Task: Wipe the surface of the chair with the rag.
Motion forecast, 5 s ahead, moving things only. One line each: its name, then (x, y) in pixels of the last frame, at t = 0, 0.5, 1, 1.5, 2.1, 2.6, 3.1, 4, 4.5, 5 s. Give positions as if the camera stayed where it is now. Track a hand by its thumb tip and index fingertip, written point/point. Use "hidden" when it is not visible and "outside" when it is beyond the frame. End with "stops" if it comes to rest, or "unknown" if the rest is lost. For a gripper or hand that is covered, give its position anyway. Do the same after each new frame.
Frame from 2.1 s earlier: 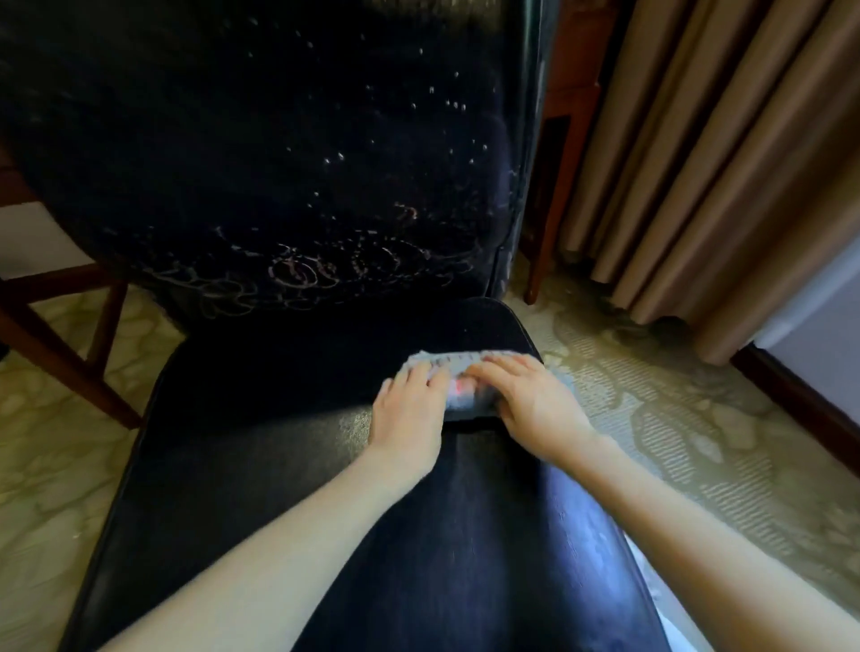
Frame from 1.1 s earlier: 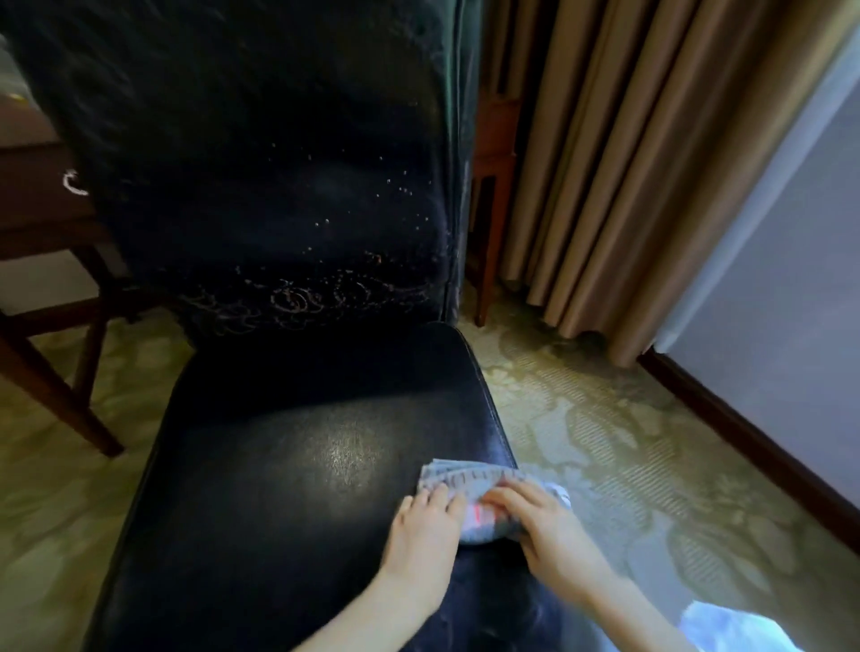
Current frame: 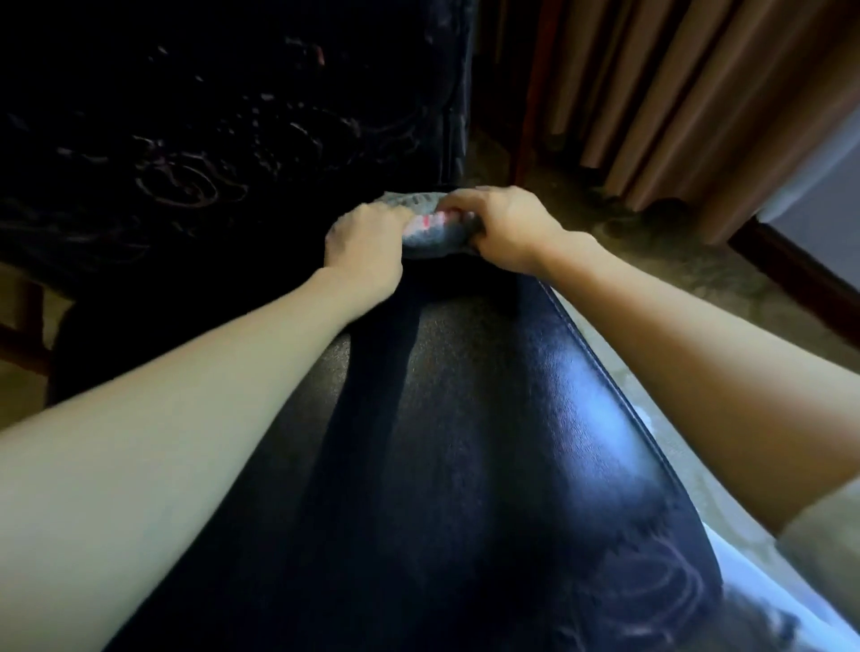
grey and pink rag: (430, 223) (455, 512) outside outside outside outside outside outside outside (369, 650)
left hand: (380, 237)/(405, 213) (386, 552)/(420, 483) outside outside/(4, 648) outside outside outside outside outside outside/(332, 616)
right hand: (472, 229)/(444, 200) (513, 549)/(449, 499) outside outside outside outside outside outside outside (442, 636)/(394, 572)

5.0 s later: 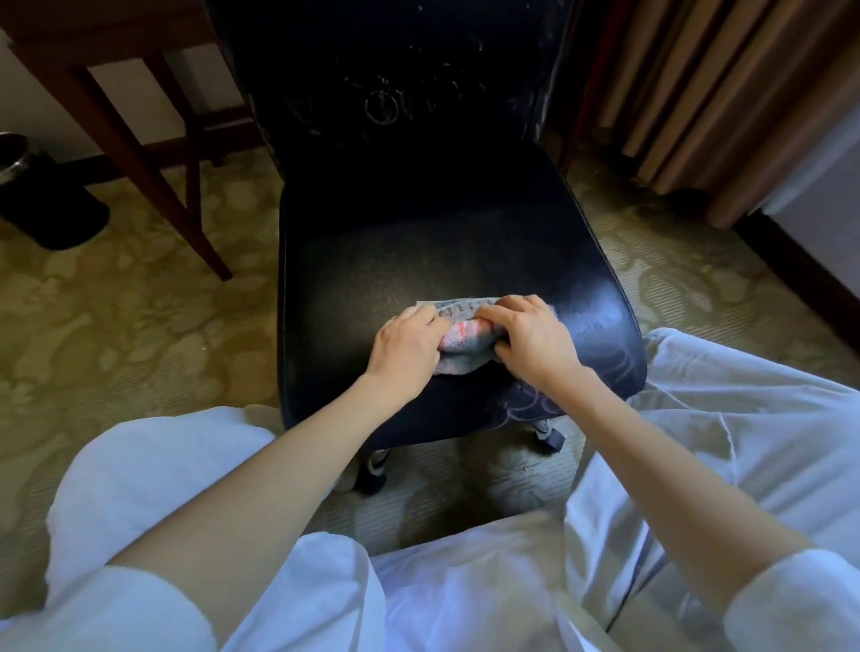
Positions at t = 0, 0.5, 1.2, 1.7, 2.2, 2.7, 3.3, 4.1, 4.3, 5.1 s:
grey and pink rag: (464, 333) (491, 404) (516, 354) (566, 303) (511, 401) (560, 353) (613, 288) (615, 304) (649, 262) (573, 299)
black leather swivel chair: (427, 215) (427, 215) (427, 215) (427, 215) (427, 215) (424, 224) (395, 229) (396, 231) (394, 219) (389, 233)
left hand: (440, 340)/(450, 311) (462, 454)/(469, 445) (484, 390)/(489, 369) (535, 308)/(549, 288) (477, 432)/(496, 407) (524, 387)/(541, 358) (589, 286)/(601, 276) (599, 295)/(602, 294) (633, 248)/(644, 243) (540, 302)/(567, 290)
right hand: (498, 337)/(478, 307) (514, 451)/(504, 413) (542, 355)/(525, 341) (599, 310)/(579, 285) (523, 414)/(522, 389) (590, 366)/(581, 339) (633, 320)/(622, 283) (625, 338)/(624, 305) (654, 293)/(651, 258) (590, 333)/(579, 306)

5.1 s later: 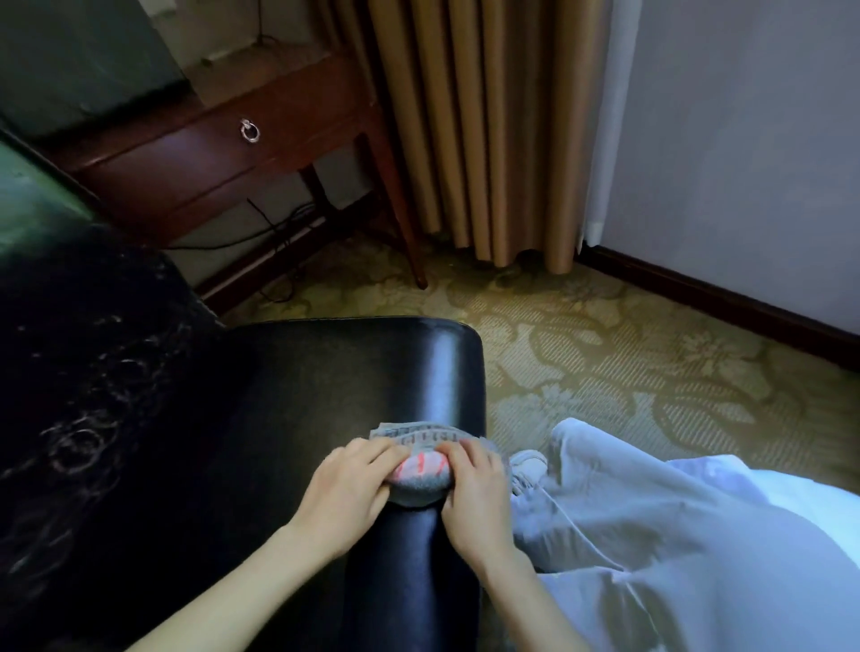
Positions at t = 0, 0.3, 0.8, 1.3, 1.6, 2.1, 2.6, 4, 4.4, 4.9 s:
grey and pink rag: (423, 461) (403, 490) (458, 346) (391, 396) (324, 565) (313, 625) (373, 505) (498, 443) (468, 453) (335, 629)
black leather swivel chair: (215, 470) (209, 470) (239, 433) (231, 474) (171, 511) (139, 536) (170, 532) (194, 556) (204, 536) (179, 561)
left hand: (383, 492)/(409, 458) (363, 524)/(386, 483) (429, 347)/(444, 326) (361, 412)/(384, 381) (284, 610)/(310, 552) outside/(293, 612) (344, 536)/(343, 491) (471, 471)/(473, 446) (450, 466)/(455, 438) outside/(301, 645)
right hand: (459, 488)/(439, 458) (443, 519)/(422, 476) (486, 360)/(467, 333) (423, 404)/(405, 381) (366, 569)/(341, 541) (345, 619)/(312, 582) (402, 498)/(375, 471) (532, 478)/(511, 429) (491, 495)/(481, 445) (366, 645)/(349, 597)

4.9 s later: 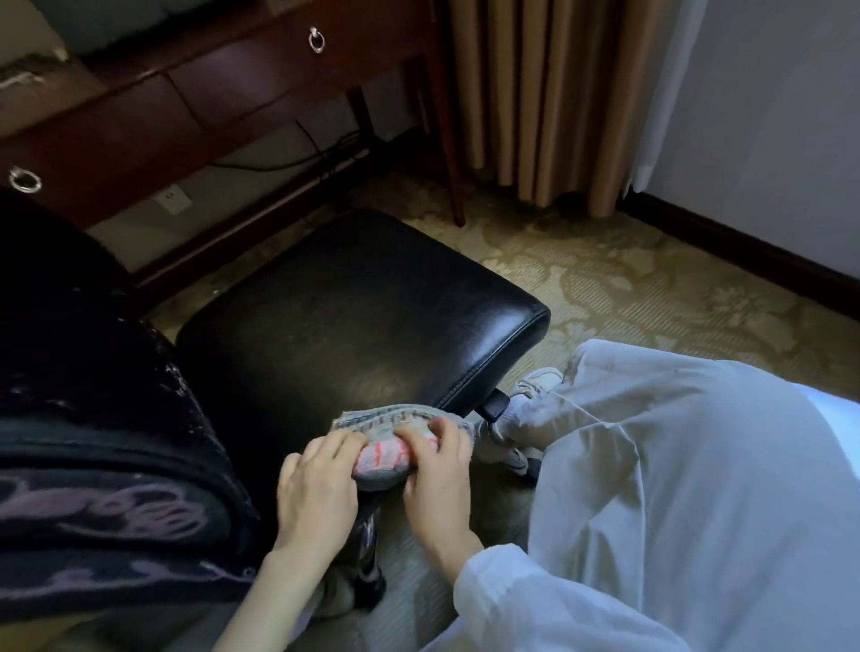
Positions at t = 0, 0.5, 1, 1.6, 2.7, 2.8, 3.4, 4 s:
grey and pink rag: (387, 446) (531, 310) (460, 371) (362, 508) (313, 546) (336, 524) (382, 499) (408, 483)
black leather swivel chair: (275, 376) (289, 369) (289, 357) (258, 393) (248, 408) stops
left hand: (340, 491)/(361, 453) (503, 335)/(509, 317) (428, 407)/(438, 376) (329, 573)/(345, 539) (284, 611)/(286, 584) (311, 571)/(313, 555) (359, 554)/(361, 541) (383, 554)/(383, 523)
right hand: (410, 459)/(399, 426) (560, 330)/(537, 300) (482, 393)/(467, 361) (402, 552)/(376, 508) (344, 563)/(327, 543) (364, 532)/(351, 518) (398, 507)/(390, 490) (431, 492)/(414, 474)

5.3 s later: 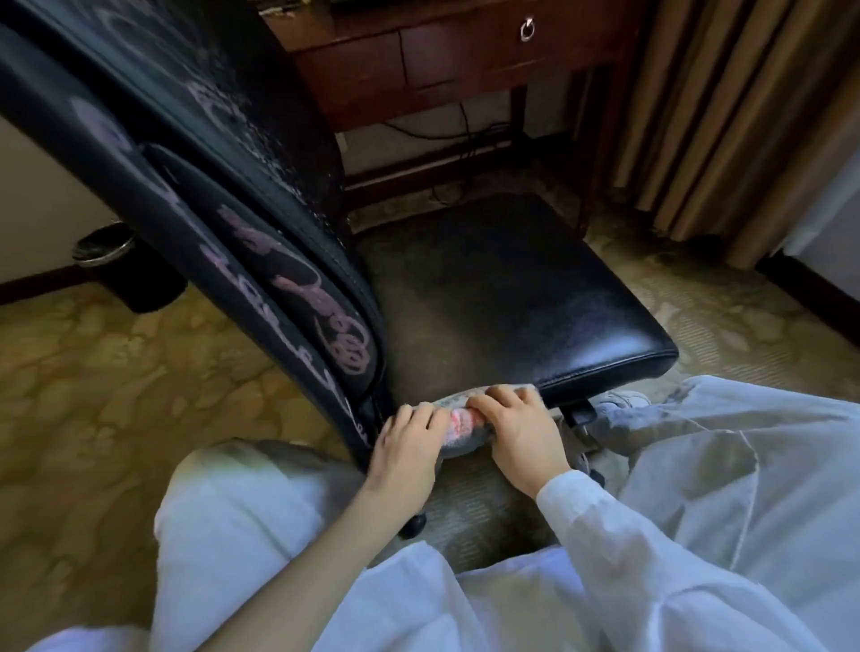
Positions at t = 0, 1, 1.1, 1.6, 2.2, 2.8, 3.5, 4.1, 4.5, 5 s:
grey and pink rag: (462, 419) (347, 292) (363, 324) (210, 68) (361, 354) (312, 233) (296, 214) (288, 325) outside (252, 250)
black leather swivel chair: (417, 302) (345, 270) (340, 267) (340, 267) (355, 271) (280, 283) (280, 283) (339, 266) (275, 274) (352, 244)
left hand: (432, 449)/(445, 411) (293, 325)/(310, 302) (318, 353)/(334, 335) (55, 60)/(109, 28) (328, 377)/(342, 364) (257, 247)/(269, 230) (212, 211)/(252, 222) (267, 357)/(278, 355) outside (215, 285)/(237, 254)
right hand: (481, 424)/(466, 390) (401, 311)/(362, 283) (409, 357)/(372, 327) (312, 101)/(225, 6) (404, 393)/(372, 356) (371, 240)/(324, 208) (351, 230)/(301, 182) (334, 377)/(289, 344) (175, 88)/outside (307, 308)/(265, 263)

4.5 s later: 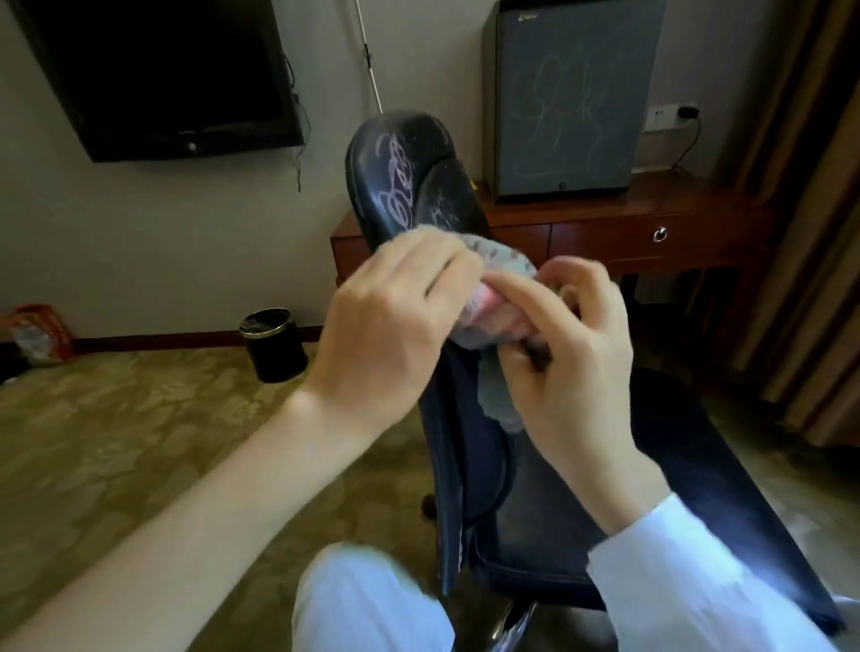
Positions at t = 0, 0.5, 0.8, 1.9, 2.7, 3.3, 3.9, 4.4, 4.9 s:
grey and pink rag: (492, 296) (485, 412) (492, 474) (496, 531) (481, 516) (478, 557) (486, 561) (477, 558) (462, 611)
black leather swivel chair: (517, 444) (529, 407) (536, 443) stops
left hand: (450, 263)/(466, 263) (465, 437)/(480, 415) (476, 494)/(486, 480) (489, 554)/(493, 551) (485, 538)/(490, 530) (478, 582)/(483, 587) (462, 554)/(464, 568) (466, 566)/(462, 585) (433, 624)/(427, 641)
right hand: (516, 334)/(496, 272) (507, 463)/(485, 421) (502, 521)/(485, 482) (499, 585)/(487, 545) (498, 558)/(484, 523) (486, 624)/(489, 581) (494, 581)/(479, 542) (490, 594)/(479, 559) (470, 629)/(459, 598)

